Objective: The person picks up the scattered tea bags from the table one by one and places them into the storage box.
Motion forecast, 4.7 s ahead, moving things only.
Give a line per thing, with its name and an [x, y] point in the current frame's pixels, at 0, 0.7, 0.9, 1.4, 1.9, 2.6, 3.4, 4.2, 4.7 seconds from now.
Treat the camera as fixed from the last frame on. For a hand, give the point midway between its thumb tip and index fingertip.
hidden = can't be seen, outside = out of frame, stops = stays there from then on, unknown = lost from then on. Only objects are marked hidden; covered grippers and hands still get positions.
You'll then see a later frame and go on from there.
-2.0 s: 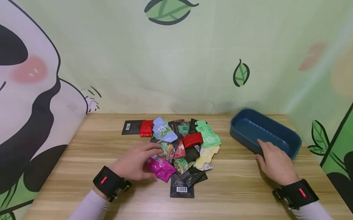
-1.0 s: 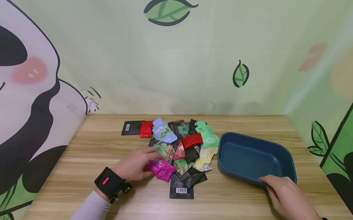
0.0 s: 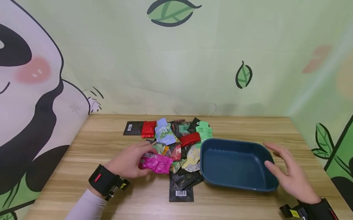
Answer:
dark blue storage box: [239, 165] [238, 165] [238, 165] [236, 167] [231, 166] [227, 167] [216, 174] stops
magenta tea packet: [156, 163] [177, 157] [195, 156] [230, 161] [232, 164] [224, 185] stops
red tea packet: [148, 129] [148, 129] [148, 129] [148, 129] [148, 129] [148, 129] [151, 126] [151, 125] [168, 120]
left hand: [155, 159] [175, 155] [190, 153] [220, 156] [224, 158] [195, 140] [152, 123] [151, 122] [168, 119]
right hand: [256, 151] [253, 147] [254, 149] [250, 150] [247, 149] [243, 150] [233, 153] stops

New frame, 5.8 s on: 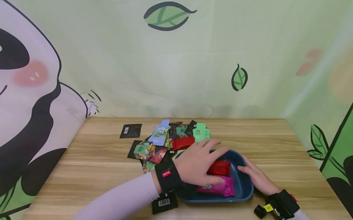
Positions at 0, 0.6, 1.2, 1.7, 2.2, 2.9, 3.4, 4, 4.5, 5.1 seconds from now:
light blue LeTea pouch: [160, 133] [160, 133] [165, 128] [167, 128] [180, 128] [222, 156] [234, 176] [223, 176] stops
left hand: [220, 159] [184, 130] [165, 128] [165, 127] [178, 127] [215, 154] [226, 171] [230, 171] [203, 141] [187, 137]

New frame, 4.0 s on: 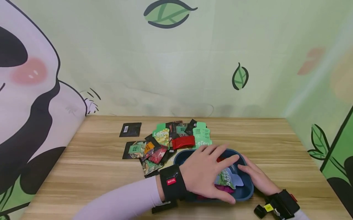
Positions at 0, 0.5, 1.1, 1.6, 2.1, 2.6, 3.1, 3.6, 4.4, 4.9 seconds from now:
red tea packet: [183, 142] [183, 142] [183, 142] [188, 142] [188, 138] [194, 145] [196, 156] [195, 171] stops
left hand: [230, 170] [203, 140] [187, 137] [187, 140] [187, 136] [193, 141] [195, 152] [195, 152] [172, 134] [166, 131]

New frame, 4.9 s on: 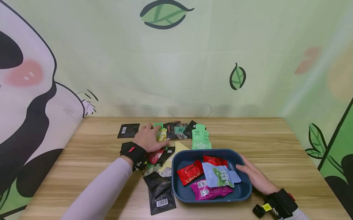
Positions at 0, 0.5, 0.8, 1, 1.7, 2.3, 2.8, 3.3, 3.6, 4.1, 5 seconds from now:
green LeTea pouch with yellow fruit picture: [161, 133] [162, 132] [165, 130] [169, 127] [201, 140] [234, 171] [219, 177] stops
mint green LeTea pouch: [201, 137] [201, 137] [201, 137] [201, 137] [201, 137] [201, 137] [201, 137] [201, 137] [201, 137] [201, 137] [191, 139]
left hand: [165, 132] [164, 131] [166, 128] [171, 126] [200, 137] [227, 168] [232, 167] [205, 134] [202, 128] [197, 130] [188, 141]

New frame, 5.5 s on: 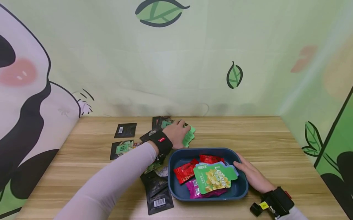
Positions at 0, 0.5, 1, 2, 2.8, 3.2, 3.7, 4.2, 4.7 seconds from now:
mint green LeTea pouch: [189, 136] [188, 132] [199, 139] [219, 183] stops
left hand: [186, 135] [185, 132] [194, 140] [219, 177] [167, 157] [137, 148] [127, 145] [125, 145] [129, 145]

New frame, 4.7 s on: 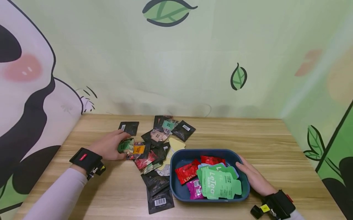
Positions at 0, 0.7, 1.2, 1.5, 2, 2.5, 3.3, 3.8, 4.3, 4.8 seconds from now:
dark patterned tea sachet with green label: [126, 146] [135, 142] [179, 150] [195, 161] [191, 162] stops
black tea sachet with barcode: [129, 128] [129, 128] [129, 128] [129, 128] [129, 128] [129, 128] [131, 129] [131, 130] [135, 130] [165, 138]
left hand: [131, 144] [138, 140] [178, 148] [193, 156] [185, 155] [163, 142] [134, 127] [133, 129] [136, 130] [163, 135]

